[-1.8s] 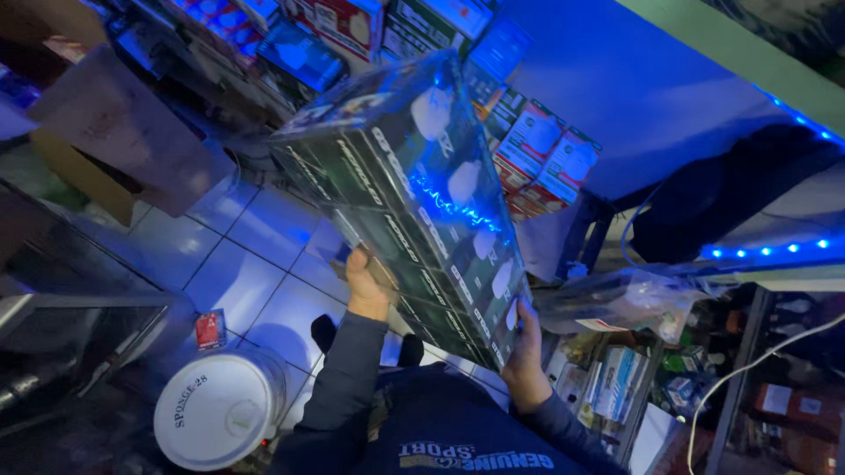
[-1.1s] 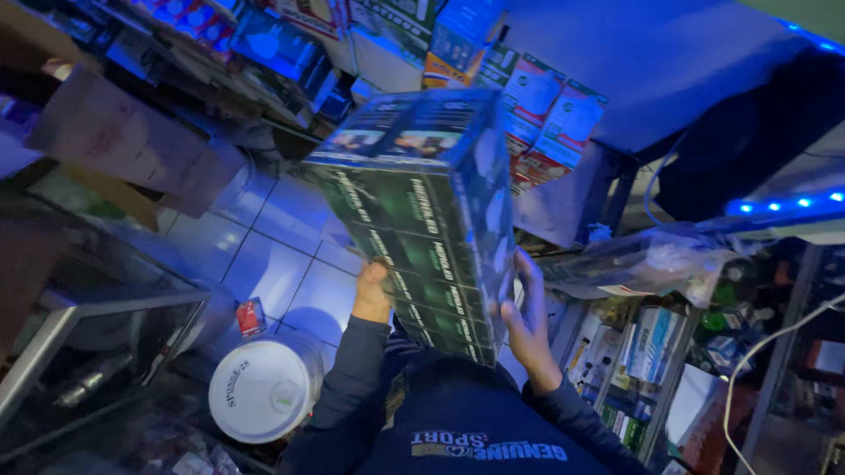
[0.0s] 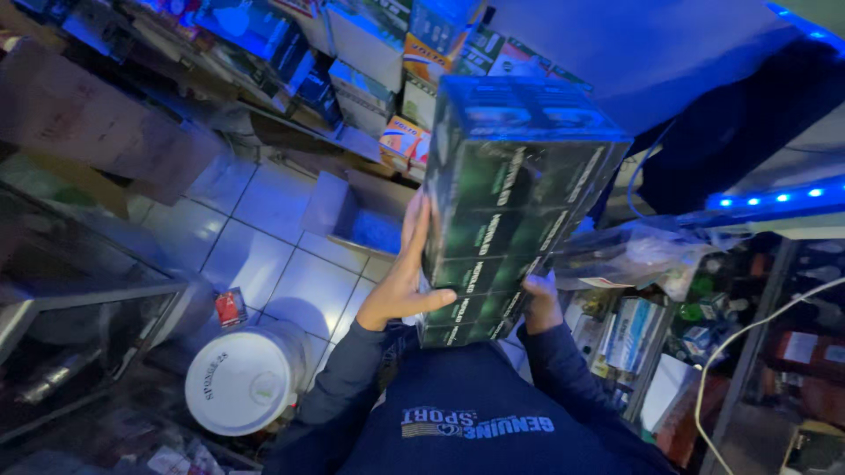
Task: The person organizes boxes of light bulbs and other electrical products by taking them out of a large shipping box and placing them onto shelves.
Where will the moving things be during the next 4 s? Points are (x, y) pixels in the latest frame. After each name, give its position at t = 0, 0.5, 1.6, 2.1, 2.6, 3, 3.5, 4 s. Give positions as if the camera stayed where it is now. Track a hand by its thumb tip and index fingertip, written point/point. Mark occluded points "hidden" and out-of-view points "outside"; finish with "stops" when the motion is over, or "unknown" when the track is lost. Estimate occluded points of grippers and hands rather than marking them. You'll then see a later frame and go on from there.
shrink-wrapped pack of dark green LED bulb boxes: (508, 205) (602, 215) (621, 211) (578, 209) (563, 183) (561, 170) (550, 203) (550, 203)
left hand: (455, 299)/(425, 199) (545, 310)/(535, 218) (522, 287)/(519, 232) (514, 258)/(505, 230) (514, 227)/(507, 204) (515, 209)/(494, 198) (478, 207)/(472, 193) (426, 135)/(413, 96)
right hand: (528, 282)/(516, 251) (611, 291)/(580, 256) (622, 254)/(623, 229) (598, 223)/(578, 218) (571, 226)/(548, 222) (572, 224)/(541, 224) (505, 220)/(486, 215) (446, 131)/(456, 101)

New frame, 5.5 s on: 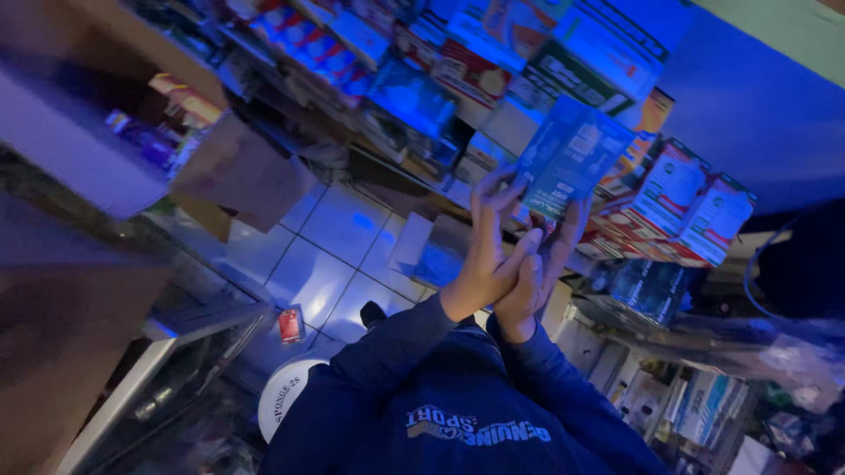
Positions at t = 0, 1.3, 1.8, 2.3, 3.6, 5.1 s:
blue light bulb box: (572, 156) (502, 190) (655, 213) (706, 210) (740, 216) hidden
left hand: (535, 232)/(521, 180) (464, 239)/(452, 180) (633, 247)/(634, 196) (686, 248)/(695, 206) (682, 276)/(690, 230) (42, 45)/outside
right hand: (536, 255)/(578, 197) (488, 259)/(532, 191) (637, 257)/(683, 229) (685, 245)/(752, 226) (707, 242)/(752, 238) (57, 38)/(27, 2)

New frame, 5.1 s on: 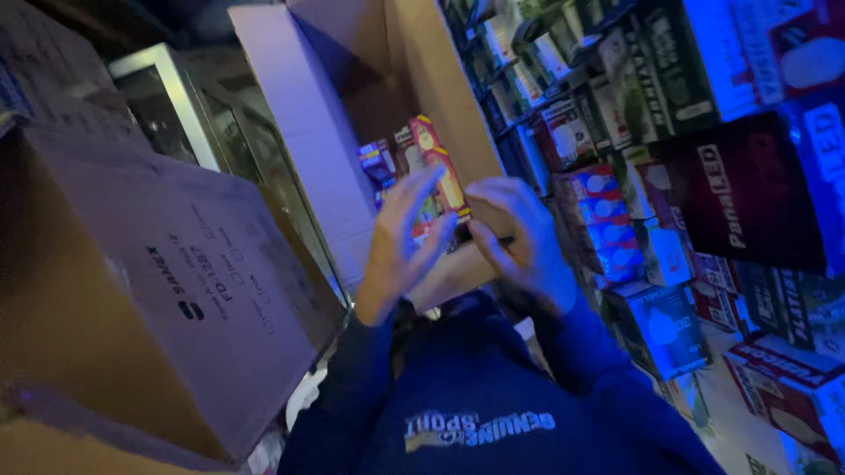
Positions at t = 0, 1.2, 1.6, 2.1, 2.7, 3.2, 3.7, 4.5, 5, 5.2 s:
bunch of purple and yellow bulb boxes: (379, 164) (386, 140) (380, 141) (395, 138) (391, 168) (389, 155) (390, 149) (380, 117) (392, 109) (394, 112)
red and yellow bulb box: (437, 161) (408, 122) (402, 119) (397, 109) stops
left hand: (452, 218)/(438, 167) (400, 163)/(388, 134) (397, 158)/(394, 146) (385, 137)/(379, 115) (370, 111)/(366, 89) (398, 167)/(395, 151) (410, 141)/(398, 136) (365, 103)/(366, 98) (375, 103)/(378, 102) (392, 116)/(376, 88)
right hand: (471, 224)/(476, 190) (418, 165)/(411, 157) (414, 181)/(403, 159) (394, 199)/(383, 180) (394, 224)/(373, 189) (400, 230)/(386, 212) (403, 202)/(391, 181) (392, 154)/(394, 98) (412, 113)/(417, 75) (405, 115)/(411, 75)

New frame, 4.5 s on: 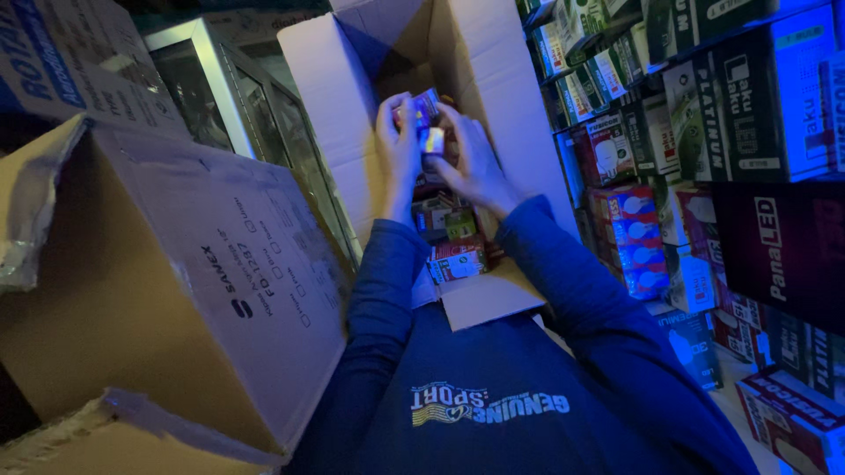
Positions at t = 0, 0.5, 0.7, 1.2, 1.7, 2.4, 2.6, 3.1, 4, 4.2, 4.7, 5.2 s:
bunch of purple and yellow bulb boxes: (422, 121) (438, 118) (440, 120) (447, 137) (468, 135) (399, 88) (400, 88) (399, 93) (459, 131) (470, 154) (486, 236) (465, 335)
left hand: (408, 104)/(408, 98) (419, 107)/(422, 104) (435, 121)/(421, 90) (436, 110)/(431, 81) (459, 143)/(450, 108) (415, 107)/(390, 86) (417, 104)/(392, 84) (415, 106)/(389, 82) (447, 155)/(425, 117) (462, 181)/(436, 139) (473, 239)/(451, 188) (454, 336)/(445, 277)
right hand: (433, 161)/(442, 106) (460, 125)/(472, 90) (453, 127)/(465, 89) (469, 116)/(478, 87) (500, 94)/(506, 68) (460, 196)/(454, 172) (455, 202)/(455, 188) (447, 196)/(448, 183) (520, 102)/(536, 66) (517, 98)/(517, 72) (498, 221)/(525, 154) (473, 348)/(517, 300)

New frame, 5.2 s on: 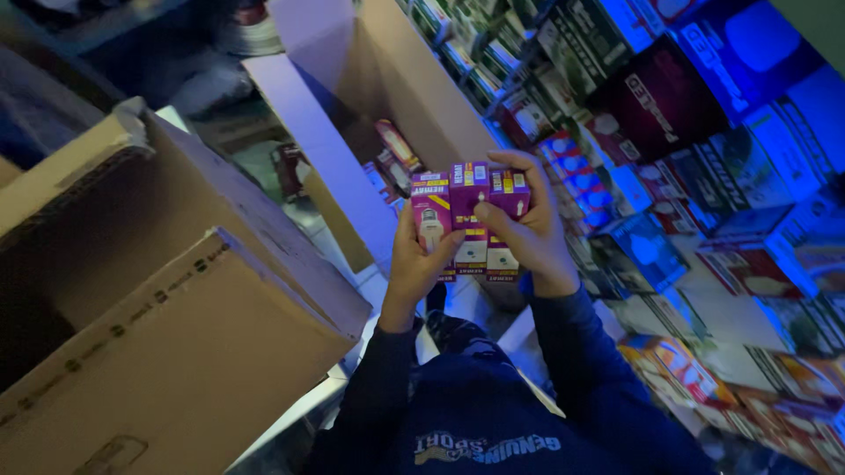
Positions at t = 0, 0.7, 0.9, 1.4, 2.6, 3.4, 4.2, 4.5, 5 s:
bunch of purple and yellow bulb boxes: (469, 219) (546, 281) (592, 306) (690, 378) (776, 456) outside outside (766, 454) (792, 460)
left hand: (461, 233)/(437, 195) (546, 292)/(535, 250) (610, 324)/(601, 284) (732, 422)/(704, 366) outside/(825, 442) outside outside/(786, 464) outside/(786, 447) outside/(818, 468)
right hand: (477, 209)/(495, 156) (593, 279)/(620, 219) (641, 318)/(675, 257) (786, 423)/(811, 372) outside outside outside outside outside

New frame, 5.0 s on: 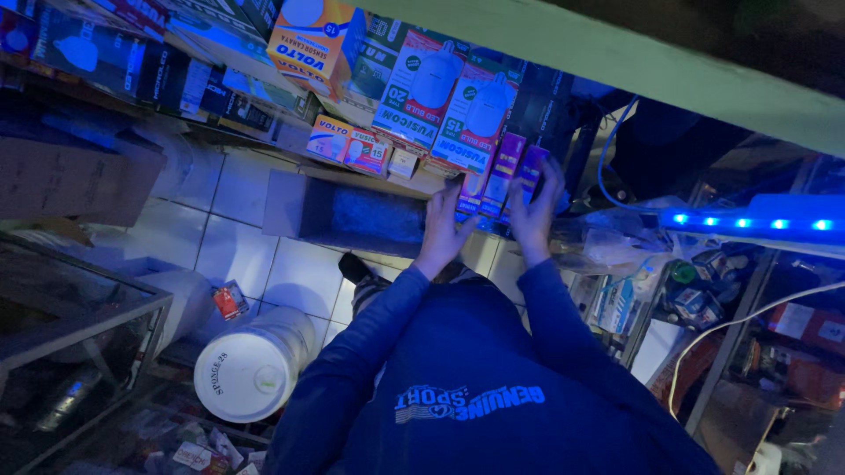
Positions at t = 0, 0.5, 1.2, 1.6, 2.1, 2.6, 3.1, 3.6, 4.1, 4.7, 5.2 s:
left hand: (477, 219)/(457, 182) (475, 212)/(459, 180) (475, 216)/(471, 198) (458, 228)/(454, 210) (312, 265)/(308, 250) (98, 287)/(87, 272) outside outside outside outside outside
right hand: (515, 181)/(545, 161) (488, 220)/(519, 182) (504, 216)/(520, 204) (474, 227)/(481, 207) (302, 264)/(296, 251) (96, 288)/(85, 277) outside outside outside outside outside

